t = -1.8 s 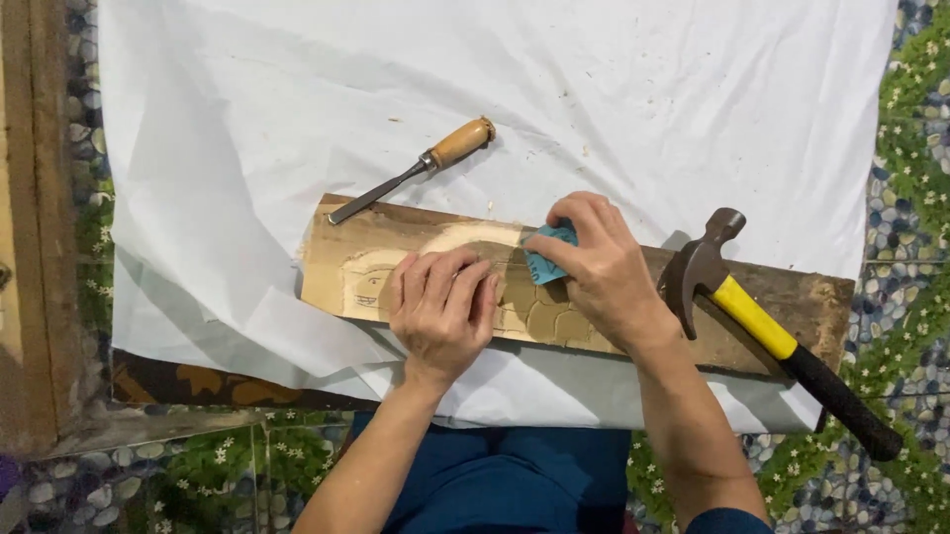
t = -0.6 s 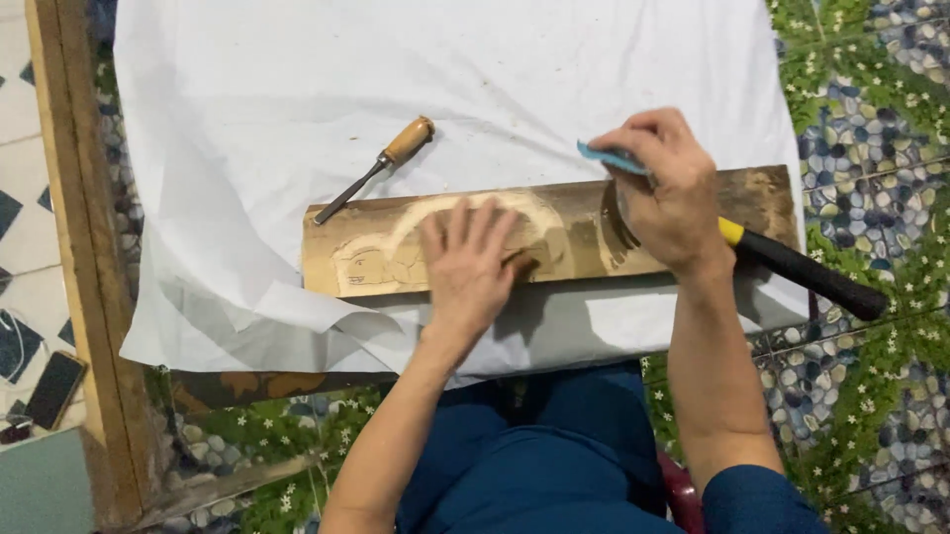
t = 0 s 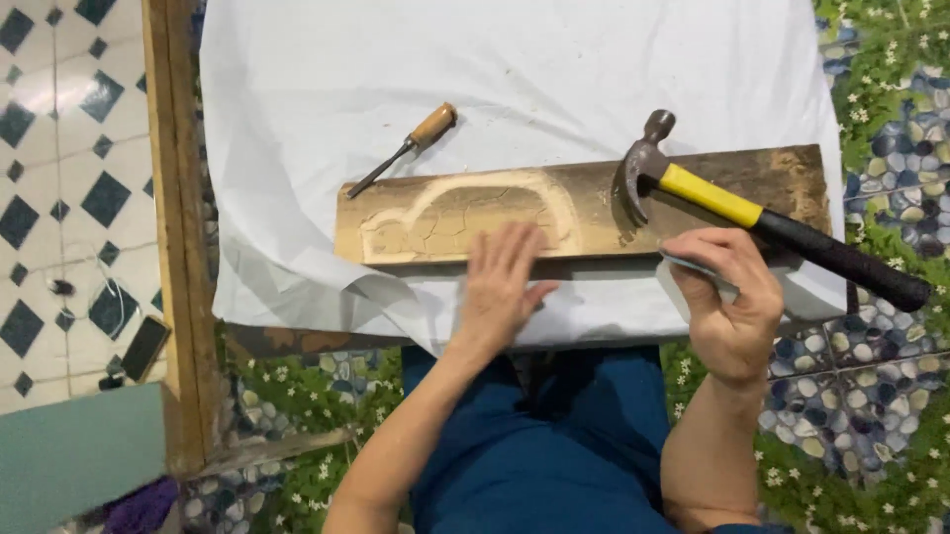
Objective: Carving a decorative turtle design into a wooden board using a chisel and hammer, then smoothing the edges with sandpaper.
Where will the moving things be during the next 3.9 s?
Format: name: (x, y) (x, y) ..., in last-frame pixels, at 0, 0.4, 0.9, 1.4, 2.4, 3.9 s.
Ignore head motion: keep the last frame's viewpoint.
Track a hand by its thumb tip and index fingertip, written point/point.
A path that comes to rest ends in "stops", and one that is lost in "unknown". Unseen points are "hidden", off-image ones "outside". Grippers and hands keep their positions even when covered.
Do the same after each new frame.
blue sandpaper piece: (695, 268) (747, 278) (742, 264) (706, 256) (645, 264) (616, 264)
left hand: (565, 287)/(542, 230) (544, 217)/(511, 183) (519, 206)/(508, 186) (466, 207)/(452, 192) (427, 253)/(418, 240) (464, 260)/(453, 245)
right hand: (673, 255)/(667, 248) (742, 252)/(741, 243) (740, 235)/(735, 232) (702, 231)/(700, 227) (638, 244)/(638, 241) (597, 260)/(589, 252)

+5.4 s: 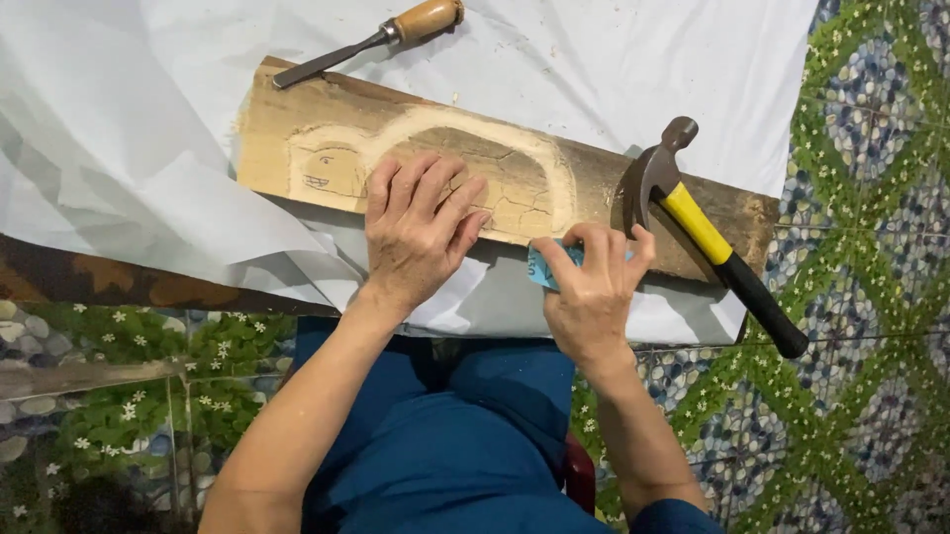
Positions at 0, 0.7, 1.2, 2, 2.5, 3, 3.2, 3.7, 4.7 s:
blue sandpaper piece: (555, 263) (537, 260) (518, 253) (507, 250) (518, 250) (501, 245) (527, 250) (580, 87) (586, 88)
left hand: (490, 211)/(479, 181) (491, 210)/(477, 179) (485, 210)/(473, 180) (448, 196)/(462, 169) (445, 195)/(461, 167) (442, 194)/(458, 166) (442, 196)/(460, 167) (549, 282)/(542, 227) (506, 134)/(497, 101)
right hand: (584, 262)/(537, 244) (562, 251)/(516, 244) (546, 261)/(492, 236) (528, 247)/(477, 232) (536, 255)/(486, 234) (524, 243)/(471, 228) (546, 257)/(499, 233) (602, 73)/(611, 87) (660, 216)/(689, 216)

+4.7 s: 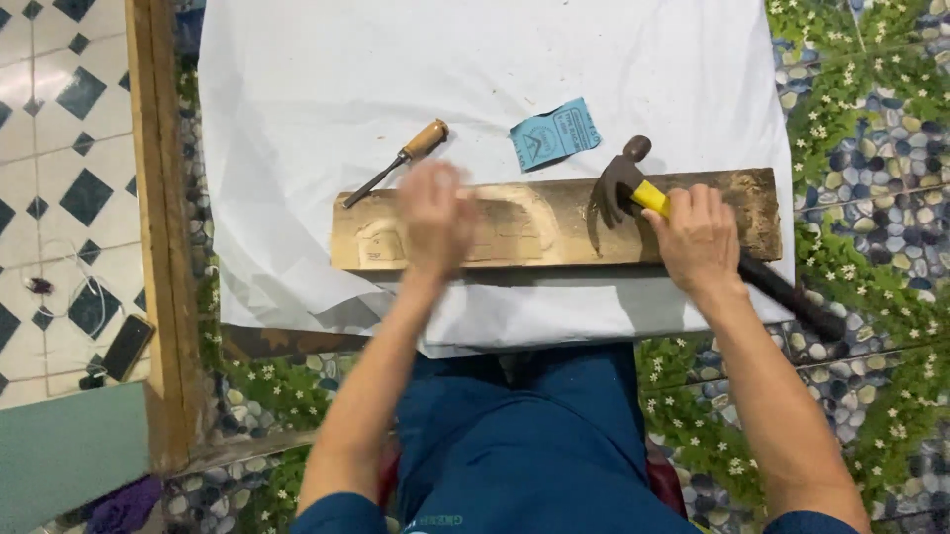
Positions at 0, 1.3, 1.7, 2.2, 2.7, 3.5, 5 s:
claw hammer with yellow and black handle: (712, 245) (626, 355) (606, 345) (651, 358) (671, 359) (698, 375) (681, 368)
wood-handled chisel: (399, 160) (356, 134) (431, 204) (527, 296) (532, 281) (530, 271) (522, 267)
left hand: (471, 190)/(456, 172) (371, 112)/(394, 101) (461, 204)/(459, 190) (592, 307)/(585, 293) (593, 293)/(572, 290) (572, 268)/(577, 271) (568, 264)/(575, 263)
right hand: (645, 213)/(673, 206) (617, 341)/(590, 319) (594, 327)/(564, 303) (626, 332)/(606, 310) (655, 344)/(634, 306) (698, 348)/(674, 325) (676, 343)/(660, 326)

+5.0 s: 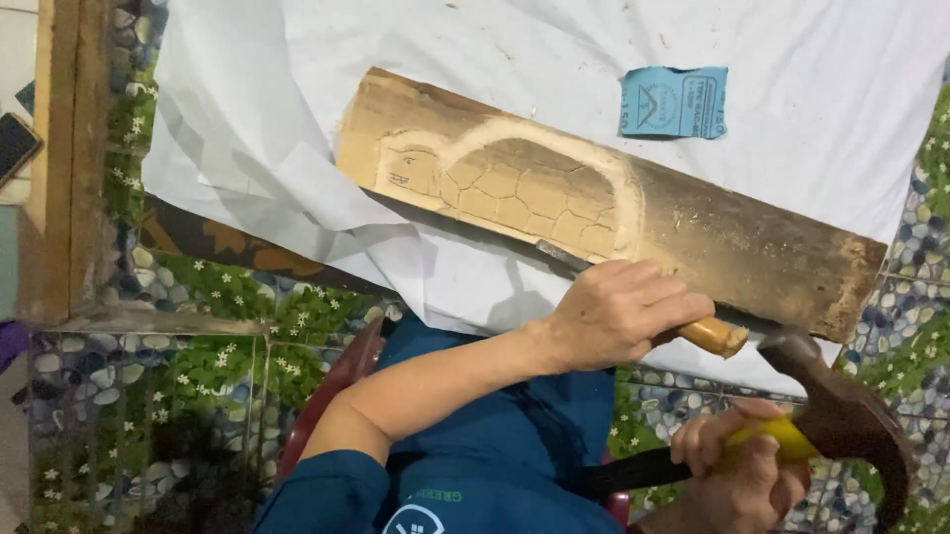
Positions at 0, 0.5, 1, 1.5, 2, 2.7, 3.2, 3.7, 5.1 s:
claw hammer with yellow and black handle: (738, 446) (733, 440) (721, 431) (727, 446) (726, 447) (738, 451) (738, 463) (724, 447) (716, 434)
left hand: (695, 307)/(701, 306) (685, 290)/(703, 300) (685, 285)/(686, 292) (700, 299)/(697, 305) (694, 291)/(691, 300) (702, 301)/(704, 309) (709, 302)/(719, 318) (698, 297)/(709, 306) (679, 281)/(690, 303)
right hand: (766, 433)/(743, 400) (757, 427)/(743, 400) (741, 406)/(718, 389) (748, 426)/(734, 401) (749, 428)/(739, 403) (761, 434)/(742, 408) (758, 439)/(742, 418) (745, 425)/(732, 403) (736, 409)/(713, 397)

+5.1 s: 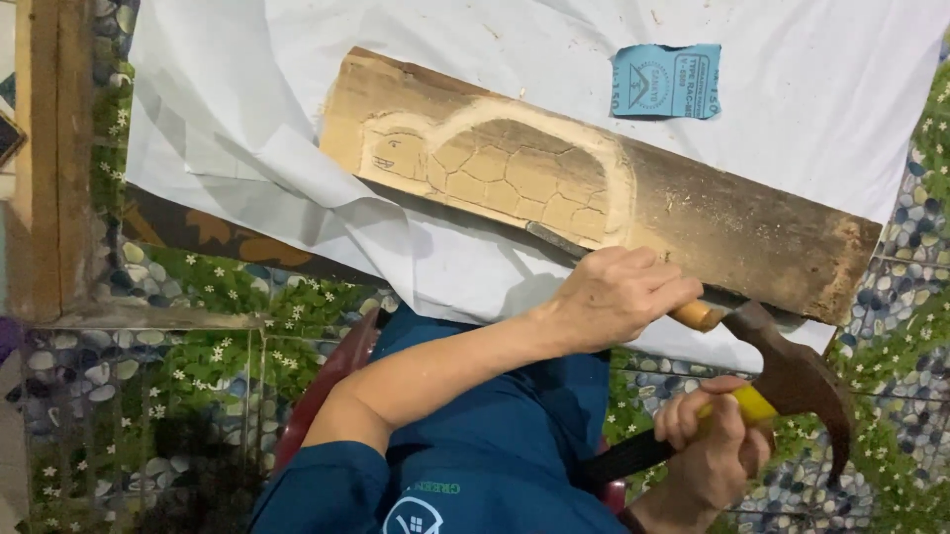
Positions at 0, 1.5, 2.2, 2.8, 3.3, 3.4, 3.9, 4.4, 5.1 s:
claw hammer with yellow and black handle: (708, 421) (718, 424) (740, 441) (736, 436) (745, 449) (727, 435) (735, 436) (744, 442) (758, 464)
wood-handled chisel: (623, 273) (627, 274) (652, 296) (648, 280) (656, 286) (648, 282) (646, 280) (656, 284) (666, 291)
left hand: (670, 269)/(680, 290) (673, 272)/(682, 289) (711, 297)/(709, 320) (700, 296)/(714, 300) (712, 291)/(713, 307) (719, 298)/(717, 309) (711, 298)/(720, 300) (704, 291)/(728, 302) (723, 304)/(737, 313)
right hand: (728, 396)/(705, 384) (751, 402)/(722, 389) (769, 418)/(746, 405) (769, 414)/(749, 398) (775, 422)/(752, 412) (752, 407)/(733, 394) (765, 415)/(753, 395) (769, 419)/(753, 404) (791, 441)/(780, 420)

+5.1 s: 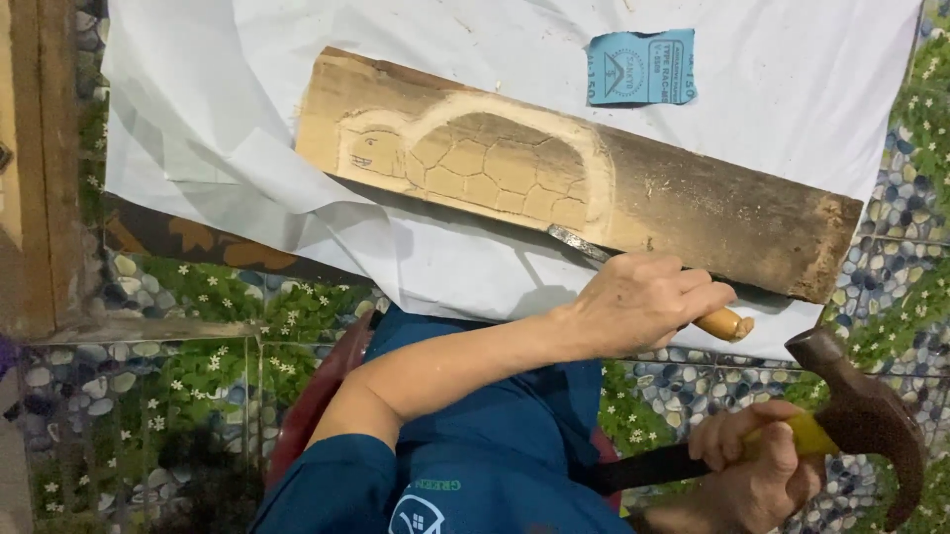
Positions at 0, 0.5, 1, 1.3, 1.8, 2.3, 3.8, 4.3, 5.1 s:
claw hammer with yellow and black handle: (745, 446) (731, 430) (697, 407) (688, 396) (686, 396) (690, 396) (636, 318) (549, 32) outside
wood-handled chisel: (649, 279) (638, 272) (600, 259) (590, 255) (592, 255) (577, 250) (324, 3) (303, 8) (302, 24)
left hand: (705, 289)/(719, 297) (683, 283)/(714, 285) (637, 264)/(660, 272) (629, 264)/(635, 278) (619, 274)/(637, 275) (605, 270)/(619, 273) outside outside outside
right hand: (777, 422)/(766, 402) (760, 407)/(746, 386) (743, 402)/(692, 370) (710, 369)/(689, 359) (703, 368)/(680, 362) (710, 371)/(683, 364) (615, 290)/(605, 276) (475, 48)/(493, 27) outside

